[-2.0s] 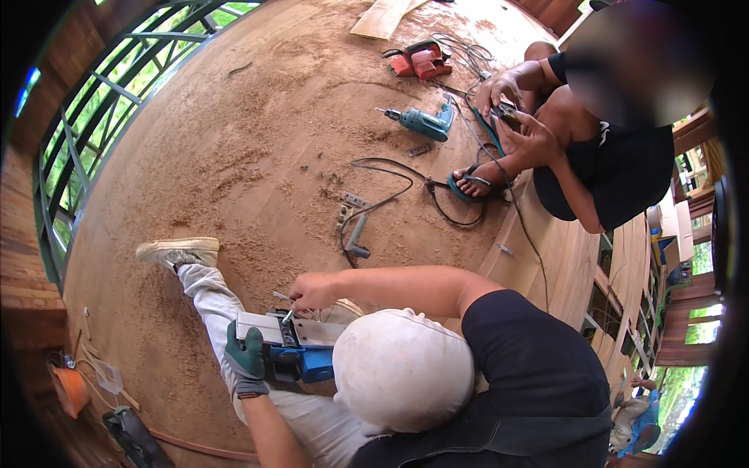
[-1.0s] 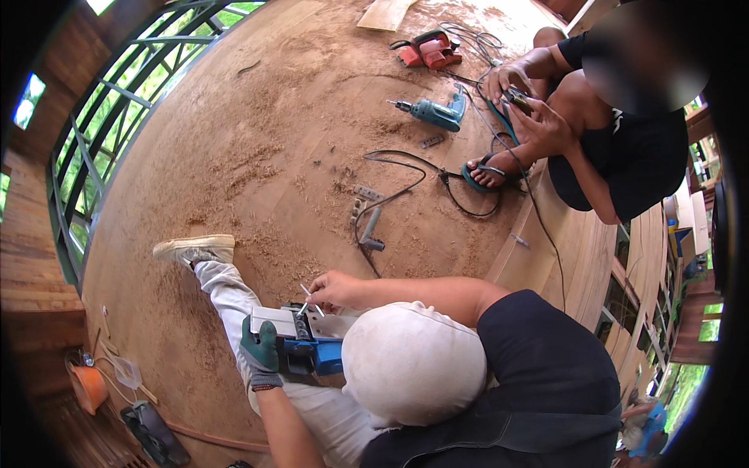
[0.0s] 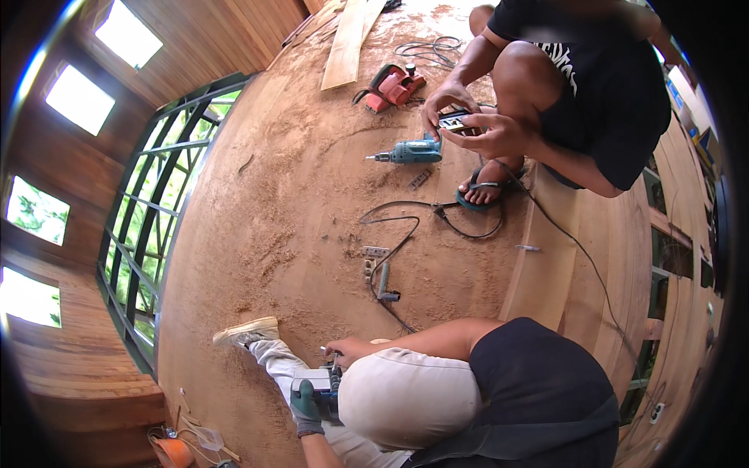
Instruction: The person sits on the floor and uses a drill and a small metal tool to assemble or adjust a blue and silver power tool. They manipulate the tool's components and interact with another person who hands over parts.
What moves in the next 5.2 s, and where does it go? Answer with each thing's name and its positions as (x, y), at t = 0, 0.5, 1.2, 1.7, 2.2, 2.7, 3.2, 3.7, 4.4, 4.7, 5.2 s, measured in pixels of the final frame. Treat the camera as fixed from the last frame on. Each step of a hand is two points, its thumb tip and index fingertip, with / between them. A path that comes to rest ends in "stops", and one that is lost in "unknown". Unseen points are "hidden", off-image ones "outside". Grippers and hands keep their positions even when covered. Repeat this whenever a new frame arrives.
blue and silver electric planer: (321, 390) (326, 364) (326, 368) (324, 367) (324, 366) (325, 367) (325, 368) (326, 367) (353, 337) stops
metal T-handle socket wrench: (332, 356) (371, 306) (379, 304) (379, 304) (379, 304) (379, 304) (379, 304) (379, 304) (379, 304) (379, 304) hidden
left hand: (305, 382)/(306, 375) (301, 343)/(308, 348) (308, 354)/(297, 356) (309, 362)/(300, 360) (310, 362)/(300, 359) (306, 366)/(294, 362) (297, 369)/(285, 366) (304, 371)/(296, 369) (330, 303)/(324, 292) (365, 283)/(360, 270) (382, 284)/(382, 275)
right hand: (335, 360)/(327, 355) (372, 316)/(370, 311) (441, 178)/(433, 176) (443, 165)/(432, 162) (437, 169)/(425, 168) (437, 144)/(423, 145) (441, 143)/(432, 144) (440, 152)/(435, 148) (477, 309)/(480, 299) stops

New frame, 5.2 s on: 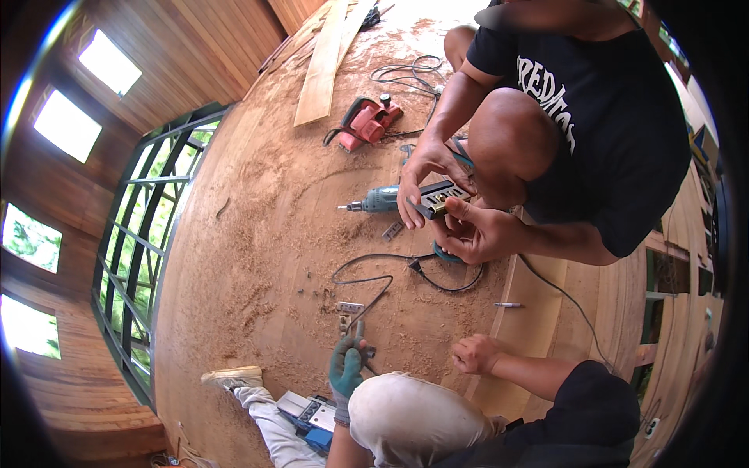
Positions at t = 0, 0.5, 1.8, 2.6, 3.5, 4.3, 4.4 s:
black gauge block with brass planer blade assembly: (441, 199) (441, 199) (441, 199) (431, 240) (375, 308) (312, 405) (312, 406)
left hand: (351, 351)/(353, 339) (350, 353)/(353, 341) (362, 280)/(385, 279) (421, 252)/(428, 256) (374, 327)/(379, 321) (323, 413)/(329, 407) (323, 414)/(329, 407)
right hand: (456, 357)/(461, 355) (456, 356)/(461, 354) (458, 357)/(464, 356) (455, 357)/(460, 356) (463, 353)/(467, 352) (322, 401)/(322, 393) (323, 401)/(322, 393)

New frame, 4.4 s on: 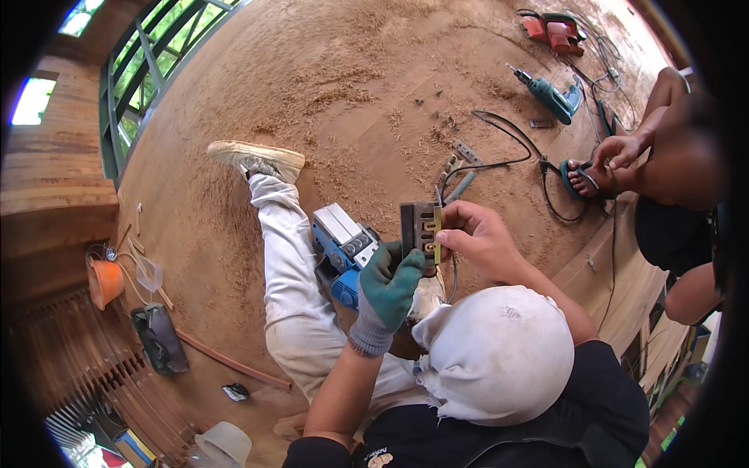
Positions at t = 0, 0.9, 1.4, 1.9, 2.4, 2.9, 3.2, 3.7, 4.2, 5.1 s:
black gauge block with brass planer blade assembly: (420, 235) (408, 225) (411, 225) (411, 227) (424, 234) (421, 234) (422, 230) (427, 234) (430, 239) (405, 223)
left hand: (414, 254)/(420, 248) (407, 244)/(413, 237) (409, 243)/(412, 238) (411, 243)/(416, 239) (407, 241)/(416, 232) (410, 240)/(420, 229) (409, 237)/(418, 227) (410, 240)/(419, 230) (413, 245)/(424, 235) (383, 232)/(403, 224)
right hand: (436, 236)/(430, 223) (437, 255)/(427, 196) (434, 227)/(431, 221) (434, 220)/(430, 215) (433, 227)/(434, 222) (433, 229)/(430, 221) (449, 261)/(428, 193) (449, 263)/(427, 196) (451, 268)/(425, 203) (432, 245)/(415, 207)

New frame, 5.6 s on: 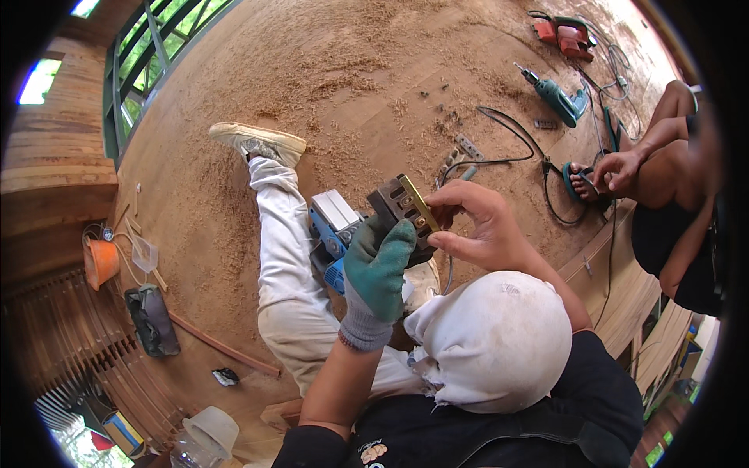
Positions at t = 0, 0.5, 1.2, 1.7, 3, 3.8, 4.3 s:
left hand: (402, 227)/(408, 212) (402, 224)/(405, 214) (417, 225)/(412, 206) (416, 223)/(411, 202) (424, 232)/(417, 210) (427, 230)/(423, 214) (422, 224)/(424, 204)
right hand: (438, 235)/(429, 208) (442, 215)/(438, 205) (446, 220)/(441, 208) (436, 221)/(441, 211) (440, 225)/(442, 216) (442, 216)/(441, 209) (451, 210)/(445, 205)

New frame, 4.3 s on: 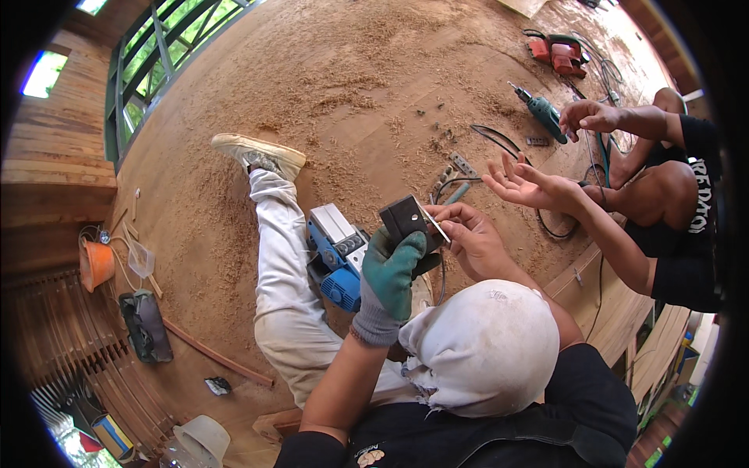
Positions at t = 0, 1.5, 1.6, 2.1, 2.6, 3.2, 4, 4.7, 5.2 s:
blue and silver electric planer: (339, 253) (339, 253) (339, 253) (339, 253) (339, 253) (339, 253) (344, 260) (353, 244) (366, 260)
black gauge block with brass planer blade assembly: (413, 226) (522, 199) (523, 196) (675, 117) (675, 117) (675, 117) (675, 117) hidden hidden
left hand: (417, 236)/(419, 217) (495, 205)/(494, 198) (495, 202)/(495, 196) (468, 186)/(468, 181) (294, 259)/(303, 246) (312, 279)/(304, 267) (341, 275)/(315, 253) (338, 268)/(331, 244) (353, 275)/(338, 252)
right hand: (444, 224)/(439, 219) (517, 220)/(523, 219) (518, 219)/(523, 218) (543, 230)/(565, 214) (452, 252)/(455, 237) (429, 274)/(431, 264) (365, 280)/(366, 259) (401, 281)/(401, 268) (397, 254)/(399, 252)

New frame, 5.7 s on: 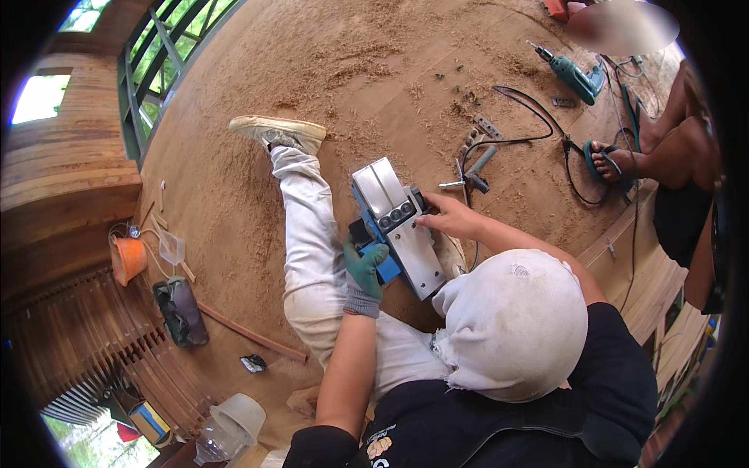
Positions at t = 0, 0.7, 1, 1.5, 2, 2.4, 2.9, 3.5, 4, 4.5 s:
metal T-handle socket wrench: (458, 183) (458, 183) (458, 183) (458, 183) (449, 186) (444, 188) (423, 197) (414, 193) (414, 204) (415, 186)
left hand: (383, 248)/(365, 224) (378, 246)/(349, 217) (375, 230)/(356, 216) (383, 223)/(357, 213) (372, 224)/(357, 213) (385, 222)/(355, 212) (383, 217)/(357, 208) (377, 219)/(358, 212) stops
right hand: (418, 219)/(413, 201) (424, 214)/(425, 208) (406, 209)/(415, 206) (404, 209)/(406, 203) (457, 196)/(455, 192) (448, 196)/(446, 192) (433, 196)/(426, 194) (421, 197)/(421, 203) (425, 205)/(416, 199) (419, 198)/(414, 182)

